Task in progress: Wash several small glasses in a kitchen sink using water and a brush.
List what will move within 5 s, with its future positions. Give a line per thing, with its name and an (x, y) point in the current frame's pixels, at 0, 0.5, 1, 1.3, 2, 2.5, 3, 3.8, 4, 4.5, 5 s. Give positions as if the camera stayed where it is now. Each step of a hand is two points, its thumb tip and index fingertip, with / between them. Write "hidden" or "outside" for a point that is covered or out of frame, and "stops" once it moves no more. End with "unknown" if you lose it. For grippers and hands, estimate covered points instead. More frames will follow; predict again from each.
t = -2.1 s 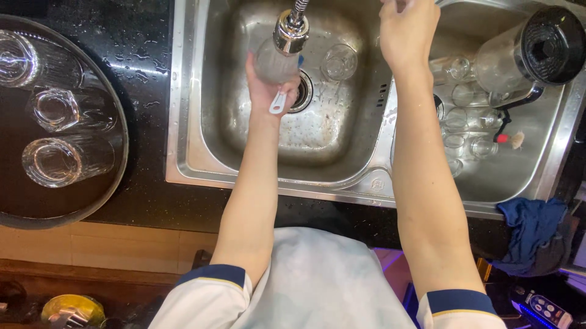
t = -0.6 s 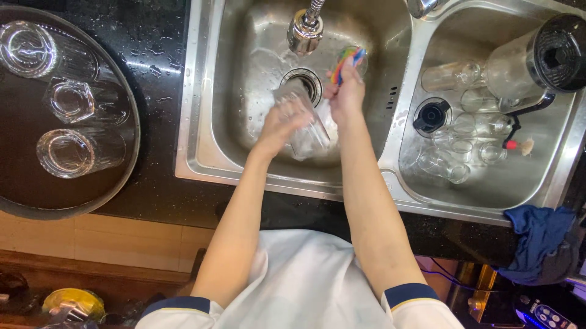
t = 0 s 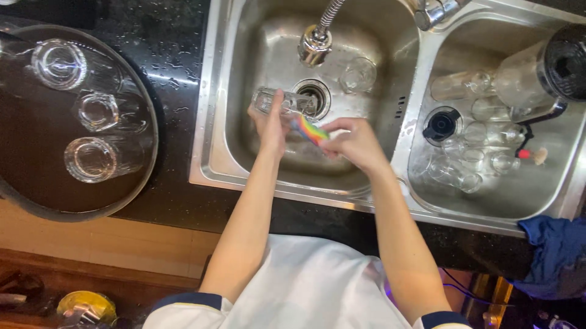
clear faceted drinking glass: (284, 103) (303, 105) (288, 113) (298, 114) (303, 118) (311, 118) (305, 125) (299, 104) (302, 108) (300, 113) (306, 103)
rainbow sponge brush with white handle: (328, 144) (315, 132) (304, 145) (313, 148) (308, 147) (308, 150) (313, 167) (324, 151) (330, 167) (318, 155) (326, 144)
left hand: (279, 93)/(262, 97) (299, 105)/(281, 90) (268, 93)/(272, 96) (283, 95)/(277, 94) (285, 92)/(291, 93) (286, 90)/(304, 95) (289, 92)/(296, 96) (290, 94)/(304, 93) (285, 92)/(304, 95) (291, 91)/(301, 92) (285, 91)/(302, 91)
right hand: (323, 142)/(321, 128) (300, 131)/(302, 101) (307, 156)/(308, 146) (307, 154)/(299, 112) (294, 149)/(292, 108) (301, 148)/(293, 112) (298, 150)/(293, 113) (303, 126)/(305, 101) (302, 140)/(307, 117) (307, 140)/(297, 136) (315, 125)/(305, 120)

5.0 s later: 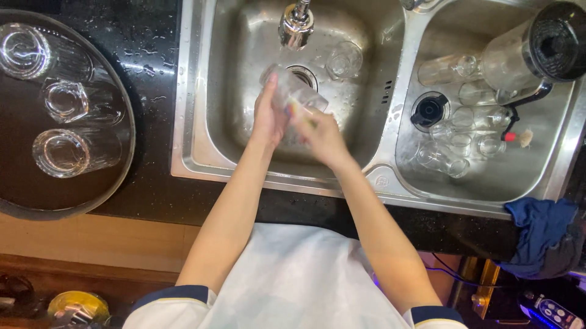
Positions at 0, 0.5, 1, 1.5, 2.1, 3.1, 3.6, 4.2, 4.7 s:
clear faceted drinking glass: (294, 91) (282, 92) (279, 95) (317, 88) (316, 100) (308, 99) (314, 110) (316, 105) (317, 105)
rainbow sponge brush with white handle: (316, 133) (326, 129) (321, 132) (354, 74) (345, 90) (339, 134) (341, 134) (344, 128) (349, 128)
left hand: (272, 78)/(290, 78) (265, 77)/(280, 75) (267, 82)/(274, 76) (293, 95)/(304, 96) (310, 108)/(324, 113) (291, 101)/(320, 109) (326, 128)/(328, 120) (309, 113)/(330, 121) (302, 108)/(330, 122)
right hand: (304, 114)/(294, 109) (287, 112)/(284, 106) (292, 112)/(292, 117) (329, 71)/(333, 71) (327, 80)/(330, 72) (334, 90)/(341, 84) (326, 94)/(338, 87) (343, 81)/(353, 82) (345, 73)/(339, 76)

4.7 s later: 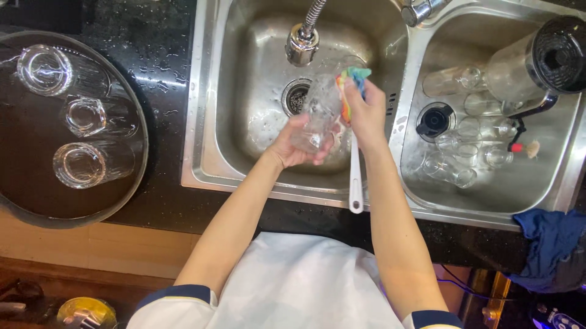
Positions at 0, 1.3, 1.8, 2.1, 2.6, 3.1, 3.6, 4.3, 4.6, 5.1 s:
clear faceted drinking glass: (320, 114) (318, 119) (324, 126) (322, 115) (311, 112) (320, 122) (324, 121) (315, 121) (302, 106) (311, 115)
rainbow sponge brush with white handle: (353, 135) (338, 124) (349, 131) (340, 131) (334, 131) (342, 131) (347, 128) (338, 131) (325, 162) (336, 167)
left hand: (306, 117)/(334, 130) (319, 115)/(328, 119) (316, 112)/(335, 125) (318, 115)/(332, 121) (315, 115)/(322, 112) (319, 114)/(329, 117) (327, 125)/(333, 120) (310, 104)/(332, 115) (293, 93)/(311, 94) (301, 100)/(322, 102)
right hand: (348, 82)/(342, 85) (337, 67)/(335, 78) (349, 74)/(344, 87) (347, 79)/(335, 86) (331, 79)/(326, 91) (338, 80)/(331, 94) (340, 76)/(340, 90) (344, 76)/(348, 69) (320, 122)/(327, 105) (332, 119)/(327, 124)

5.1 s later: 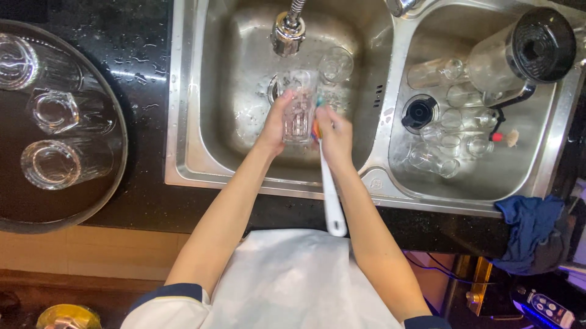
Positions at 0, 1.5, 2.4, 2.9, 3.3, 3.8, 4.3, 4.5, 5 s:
clear faceted drinking glass: (299, 107) (307, 104) (304, 102) (312, 110) (315, 114) (314, 110) (310, 119) (305, 118) (303, 112)
rainbow sponge brush with white handle: (325, 160) (330, 150) (349, 149) (352, 155) (349, 158) (340, 145) (321, 135) (322, 130) (329, 139)
left hand: (288, 92)/(310, 94) (317, 121)/(292, 92) (303, 110)/(281, 90) (313, 118)/(293, 93) (323, 130)/(301, 91) (317, 132)/(305, 89) (310, 139)/(324, 107) (307, 137)/(317, 101) (310, 129)/(291, 91)
right hand: (320, 112)/(316, 116) (332, 111)/(337, 85) (347, 102)/(338, 105) (350, 105)/(340, 113) (350, 109)/(339, 119) (334, 117)/(346, 102) (308, 139)/(305, 129) (307, 131)/(314, 120) (307, 119)/(310, 127)

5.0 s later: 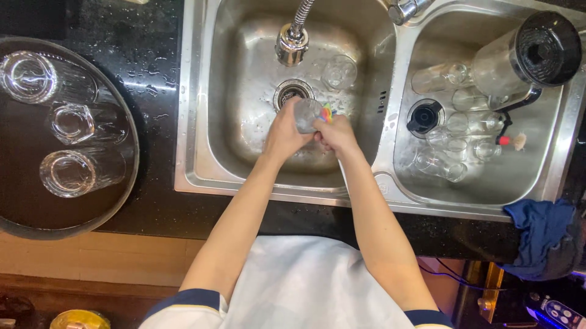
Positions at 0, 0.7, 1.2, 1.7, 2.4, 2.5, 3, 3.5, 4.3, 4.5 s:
clear faceted drinking glass: (309, 116) (344, 108) (345, 113) stops
rainbow sponge brush with white handle: (335, 143) (354, 153) (381, 129) (394, 148) (363, 138) (348, 142) (277, 112) (291, 105) stops
clear flared drinking glass: (440, 164) (440, 164) (440, 164) (450, 159) (458, 113) (440, 101) (297, 97) (295, 80) stops
chrome faucet handle: (405, 11) (405, 11) (405, 11) (405, 11) (405, 11) (405, 11) (405, 11) (432, 2) (420, 5) (419, 4)
left hand: (316, 133)/(296, 96) (345, 127)/(336, 88) (388, 133)/(388, 115) (402, 153)/(400, 143) (371, 137)/(364, 138) (356, 138)/(352, 140) (275, 81)/(301, 91) (278, 73)/(294, 75) stops
right hand: (313, 123)/(316, 131) (356, 112)/(379, 101) (432, 104)/(406, 102) (427, 160)/(468, 164) (463, 139)/(465, 121) (450, 133)/(445, 111) (305, 105)/(296, 111) (375, 17)/outside (384, 22)/outside (385, 18)/outside

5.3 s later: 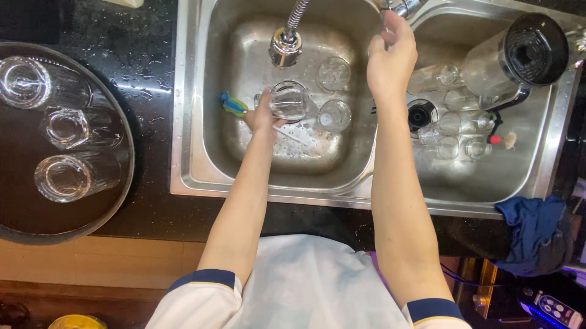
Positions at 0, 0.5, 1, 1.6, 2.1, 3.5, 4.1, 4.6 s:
rainbow sponge brush with white handle: (262, 121) (259, 116) (280, 105) (335, 120) (307, 137) (293, 154) (300, 166) (300, 167)
clear flared drinking glass: (289, 101) (279, 102) (261, 115) (274, 126) (281, 120) (280, 110) (283, 114) (277, 114)
left hand: (268, 89)/(266, 101) (277, 91)/(245, 100) (292, 115)/(276, 93) (270, 101)/(259, 96) (267, 95)/(267, 99) (254, 81)/(275, 84) (253, 85)/(281, 84) (254, 90)/(276, 80)
right hand: (379, 37)/(390, 13) (359, 73)/(357, 58) (265, 90)/(274, 92) (335, 86)/(324, 101) (301, 139)/(296, 126) (286, 130)/(276, 112) (287, 134)/(281, 123) (280, 139)/(273, 137)

